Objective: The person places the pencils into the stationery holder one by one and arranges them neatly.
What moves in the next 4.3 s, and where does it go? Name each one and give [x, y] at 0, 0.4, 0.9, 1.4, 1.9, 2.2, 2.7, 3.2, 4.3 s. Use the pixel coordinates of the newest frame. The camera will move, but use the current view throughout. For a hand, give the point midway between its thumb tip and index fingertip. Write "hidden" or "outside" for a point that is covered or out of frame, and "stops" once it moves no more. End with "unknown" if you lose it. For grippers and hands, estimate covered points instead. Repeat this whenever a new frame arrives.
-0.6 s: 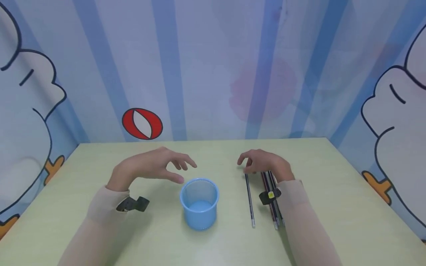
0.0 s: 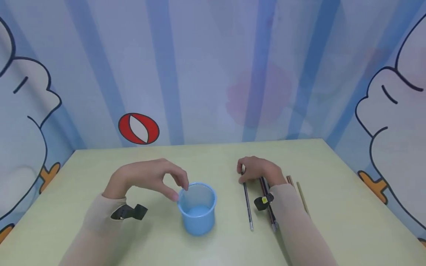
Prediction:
dark blue striped pencil: [247, 201] [254, 194] [243, 177] [236, 152] [216, 162] [202, 181] [198, 185] stops
left hand: [186, 192] [185, 195] [190, 191] stops
right hand: [238, 174] [236, 172] [231, 151] [240, 126] [219, 135] [200, 153] [194, 158] [201, 153] [250, 167]

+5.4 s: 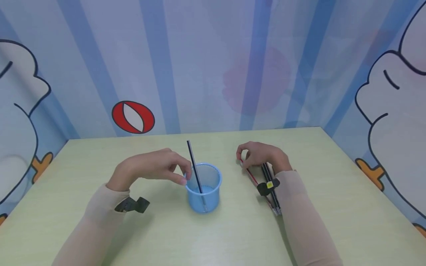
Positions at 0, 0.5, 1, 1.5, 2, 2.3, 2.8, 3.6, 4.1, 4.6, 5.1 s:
red striped pencil: [257, 185] [245, 163] [224, 142] [205, 167] [200, 174] stops
dark blue striped pencil: [270, 188] [270, 188] [270, 188] [270, 188] [270, 188] [270, 188] [270, 188] [268, 186] [261, 189] [248, 180] [240, 153]
right hand: [238, 162] [235, 133] [232, 113] [202, 138] [200, 140] [222, 127] [250, 131] [250, 158] [242, 165] [229, 153] [234, 123]

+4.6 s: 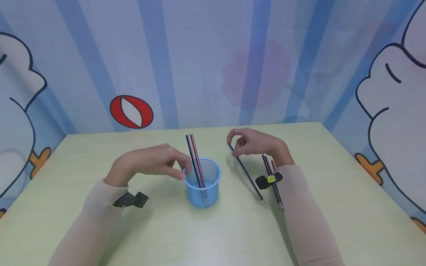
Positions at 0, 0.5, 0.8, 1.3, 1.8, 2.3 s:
dark blue striped pencil: [248, 175] [240, 148] [231, 139] [211, 156] [203, 165] [201, 168]
right hand: [228, 148] [234, 118] [235, 107] [210, 127] [200, 137] [209, 130]

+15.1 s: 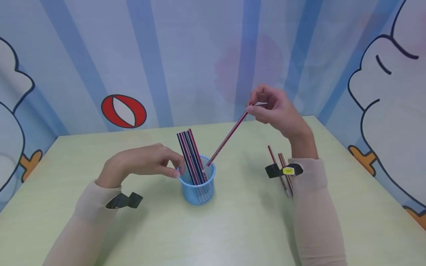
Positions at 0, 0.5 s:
red striped pencil: [229, 137] [211, 156]
right hand: [247, 111] [211, 122]

